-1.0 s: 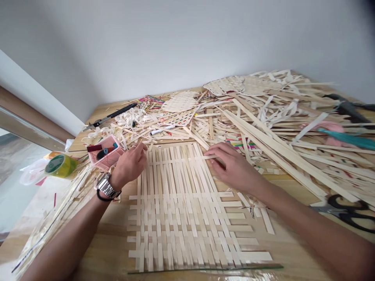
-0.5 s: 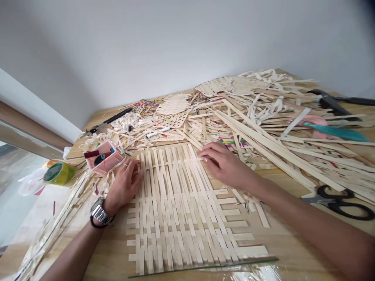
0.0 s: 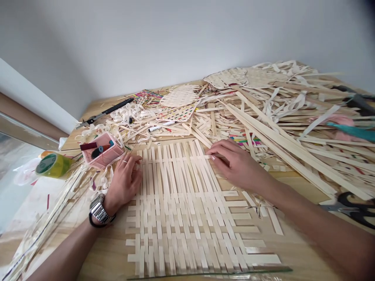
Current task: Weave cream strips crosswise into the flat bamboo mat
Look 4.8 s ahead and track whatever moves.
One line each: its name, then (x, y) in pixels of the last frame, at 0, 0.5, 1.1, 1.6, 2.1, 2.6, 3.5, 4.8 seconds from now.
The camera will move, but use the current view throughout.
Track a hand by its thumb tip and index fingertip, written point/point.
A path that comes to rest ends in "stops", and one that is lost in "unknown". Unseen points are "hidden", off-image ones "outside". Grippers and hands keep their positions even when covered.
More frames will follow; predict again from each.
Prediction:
left hand: (139, 168)/(142, 161) (145, 169)/(144, 159) (144, 169)/(143, 161) (138, 168)/(138, 168) (137, 168)/(136, 172) (137, 167)/(136, 169) (136, 167)/(137, 165) (142, 168)/(137, 161)
right hand: (212, 155)/(207, 158) (214, 156)/(206, 159) (213, 155)/(209, 158) (212, 157)/(207, 157) (212, 157)/(206, 157) (212, 157)/(204, 155) (202, 167)/(200, 154) (204, 166)/(202, 155)

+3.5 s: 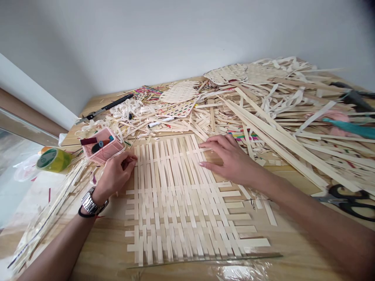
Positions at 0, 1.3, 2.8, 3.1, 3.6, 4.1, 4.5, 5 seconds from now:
thin cream bamboo strip: (169, 157) (168, 156) (170, 158) (173, 157) (177, 158) (176, 165) (177, 167) (176, 175)
left hand: (136, 161)/(136, 160) (142, 162)/(137, 155) (149, 169)/(148, 157) (158, 174)/(159, 163) (173, 167)/(171, 157) (174, 169)/(172, 161) (182, 180)/(174, 166) (177, 177)/(172, 177)
right hand: (200, 162)/(199, 148) (202, 160)/(200, 150) (200, 162)/(198, 158) (200, 162)/(198, 159) (195, 162)/(198, 158) (195, 163)/(199, 164) (193, 165)/(199, 165) (195, 165)/(199, 168)

